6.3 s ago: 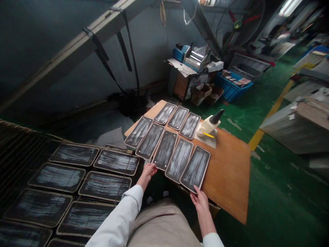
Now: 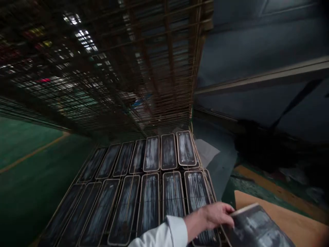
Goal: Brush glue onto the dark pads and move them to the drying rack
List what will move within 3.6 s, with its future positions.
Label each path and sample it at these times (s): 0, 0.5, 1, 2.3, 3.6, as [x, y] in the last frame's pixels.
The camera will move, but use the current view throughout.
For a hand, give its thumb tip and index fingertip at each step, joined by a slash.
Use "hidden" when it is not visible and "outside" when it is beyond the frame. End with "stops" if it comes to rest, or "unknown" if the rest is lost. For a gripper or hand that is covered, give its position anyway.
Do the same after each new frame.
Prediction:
dark glued pad: [256, 230] [105, 156] [105, 150] [118, 154] hidden
left hand: [236, 229]/[238, 220] [111, 165]/[117, 158] [106, 161]/[109, 157] [142, 186]/[145, 182] outside

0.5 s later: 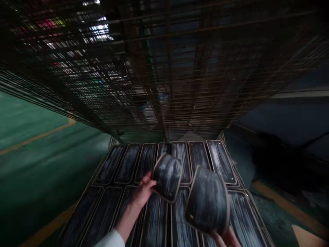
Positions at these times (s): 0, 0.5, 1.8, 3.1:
dark glued pad: [167, 177] [138, 156] [154, 162] hidden
left hand: [158, 182]/[160, 171] [133, 167]/[134, 161] [185, 208]/[186, 202] outside

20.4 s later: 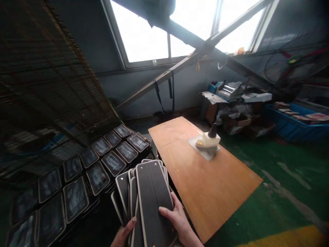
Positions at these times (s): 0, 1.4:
stack of dark pads: [147, 204] [170, 156]
left hand: [136, 215]/[138, 210] [165, 153]/[165, 153]
right hand: [164, 207]/[167, 192] [179, 158]/[182, 159]

